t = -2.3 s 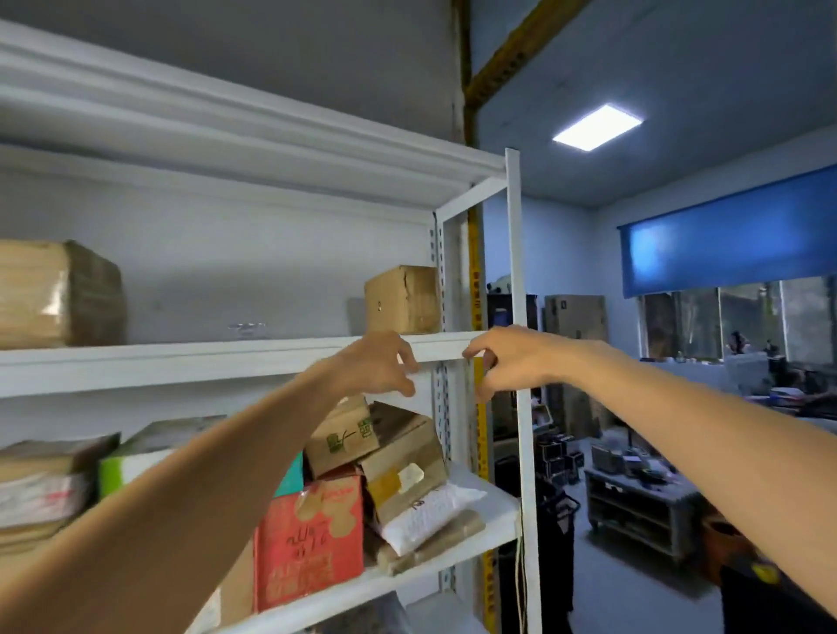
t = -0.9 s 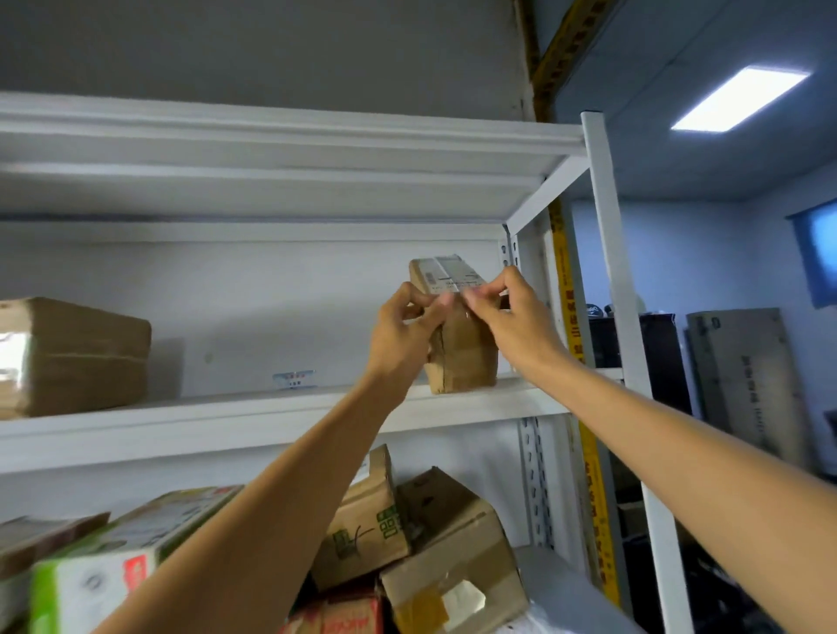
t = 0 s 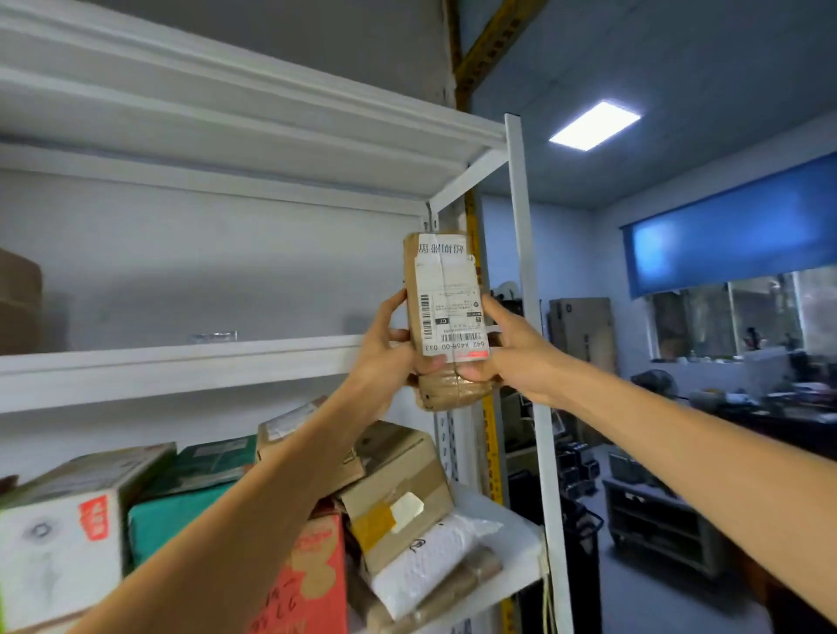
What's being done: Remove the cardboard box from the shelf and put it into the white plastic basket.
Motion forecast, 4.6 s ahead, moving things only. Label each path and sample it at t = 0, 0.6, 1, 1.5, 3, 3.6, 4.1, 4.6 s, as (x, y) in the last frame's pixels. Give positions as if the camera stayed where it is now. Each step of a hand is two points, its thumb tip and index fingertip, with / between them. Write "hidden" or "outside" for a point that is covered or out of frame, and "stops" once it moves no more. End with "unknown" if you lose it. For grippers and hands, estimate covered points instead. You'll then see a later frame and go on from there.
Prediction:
narrow taped cardboard box with long white label: (446, 320) outside hidden hidden hidden hidden hidden hidden
left hand: (443, 365)/(416, 294) outside unknown
right hand: (461, 378)/(456, 290) outside unknown

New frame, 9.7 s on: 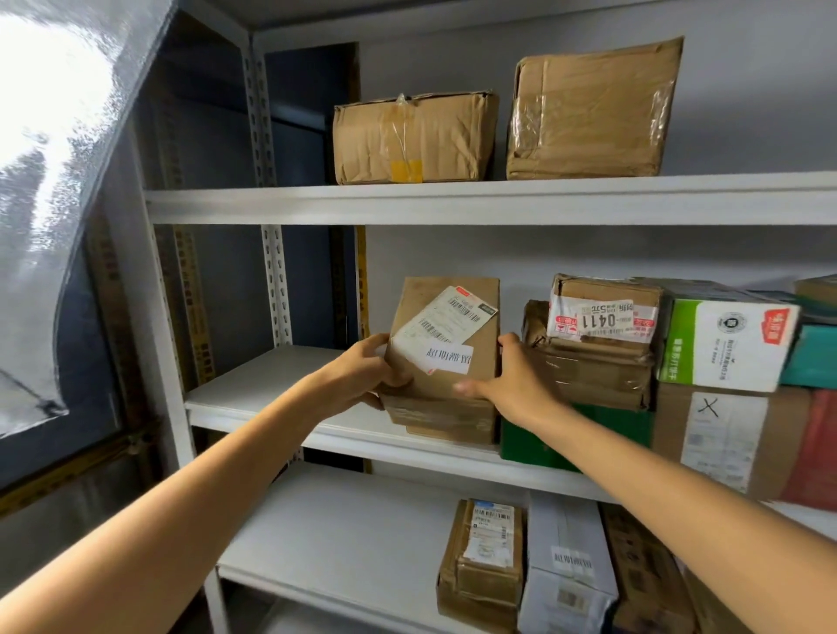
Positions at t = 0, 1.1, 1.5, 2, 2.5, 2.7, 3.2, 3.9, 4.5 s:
flat cardboard box with slanted white label: (442, 350) outside outside hidden hidden hidden hidden hidden hidden
left hand: (407, 379)/(406, 343) outside/(465, 632) outside unknown
right hand: (452, 387)/(485, 347) outside outside unknown

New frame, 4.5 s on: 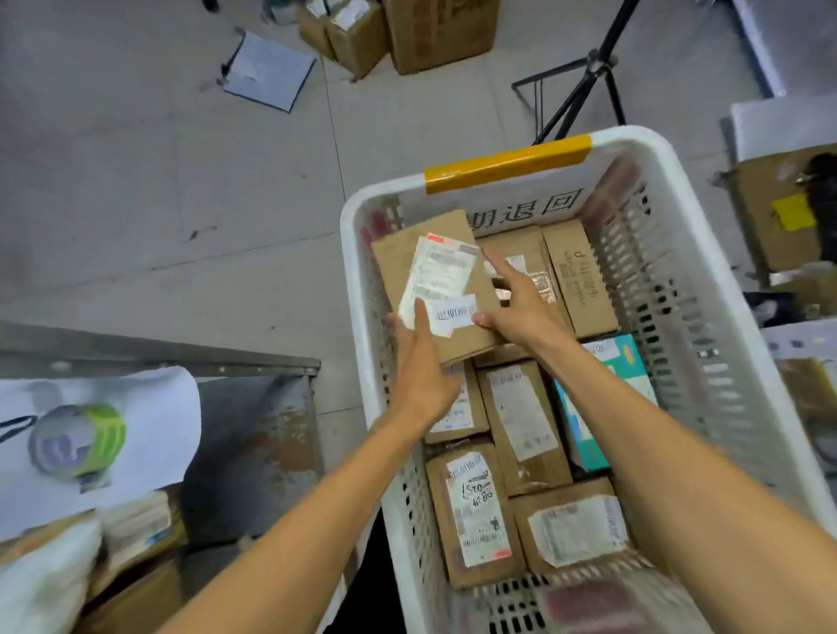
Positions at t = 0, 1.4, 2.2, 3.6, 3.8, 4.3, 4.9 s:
flat cardboard box with slanted white label: (437, 288) (445, 335) (445, 335) hidden hidden hidden hidden
left hand: (462, 376)/(421, 291) (463, 555)/(410, 545) unknown
right hand: (476, 319)/(486, 251) (566, 581)/(515, 461) unknown

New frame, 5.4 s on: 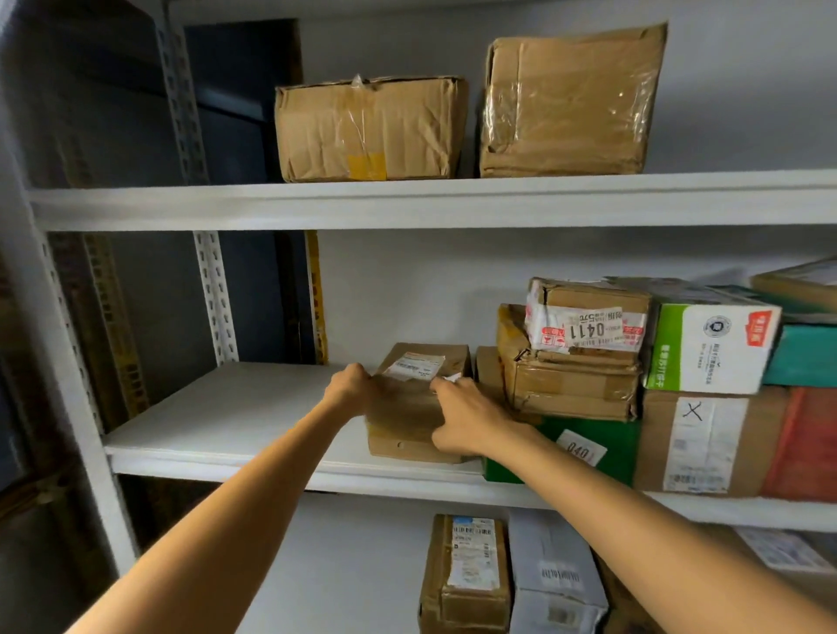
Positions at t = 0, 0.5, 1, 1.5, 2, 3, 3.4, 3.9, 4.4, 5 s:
taped cardboard box with label and small white sticker: (416, 401) (394, 429) (383, 434) (414, 611) outside outside (345, 519) (306, 416) (274, 388) (276, 384)
left hand: (390, 386)/(374, 387) (369, 408)/(354, 402) (356, 468)/(339, 419) outside/(350, 628) outside outside/(385, 625) (293, 532)/(298, 503) (257, 404)/(272, 399) (222, 376)/(234, 356) (313, 421)/(309, 407)
right hand: (437, 431)/(429, 384) (412, 401)/(430, 389) (393, 467)/(430, 392) outside/(481, 614) outside outside/(485, 628) (395, 560)/(419, 531) (319, 404)/(337, 388) (279, 379)/(297, 369) (331, 444)/(345, 427)

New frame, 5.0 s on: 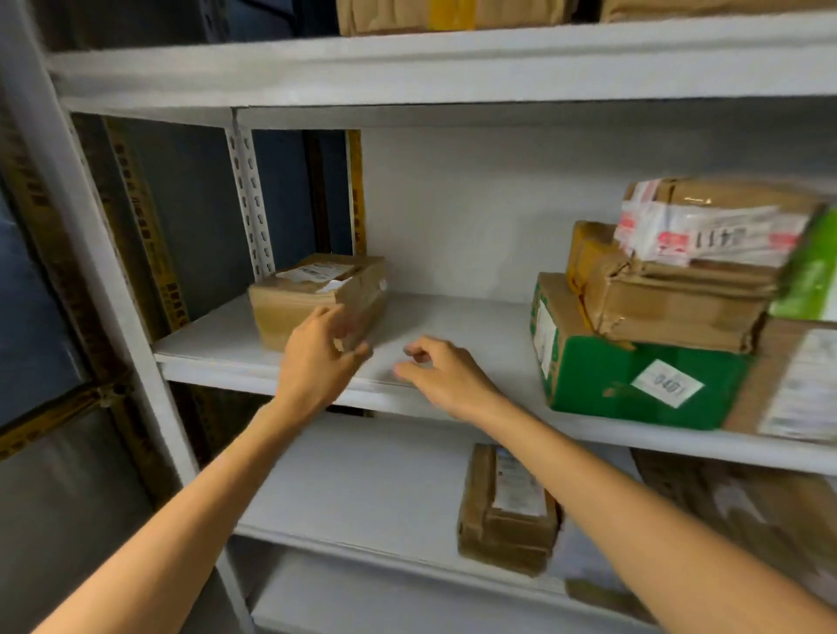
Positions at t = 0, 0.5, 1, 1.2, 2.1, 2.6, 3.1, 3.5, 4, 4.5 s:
small cardboard box with red-white tape and 0411 label: (713, 225) (713, 225) (713, 225) (679, 233) (703, 256) (694, 325) outside hidden hidden hidden
left hand: (371, 338)/(365, 322) (634, 535)/(614, 496) (707, 363)/(673, 317) (705, 290)/(656, 218) (786, 191)/(698, 220) (750, 386)/(699, 279) outside unknown
right hand: (393, 363)/(403, 347) (700, 575)/(684, 523) outside/(827, 349) (833, 302)/(832, 242) outside (801, 393)/outside outside unknown

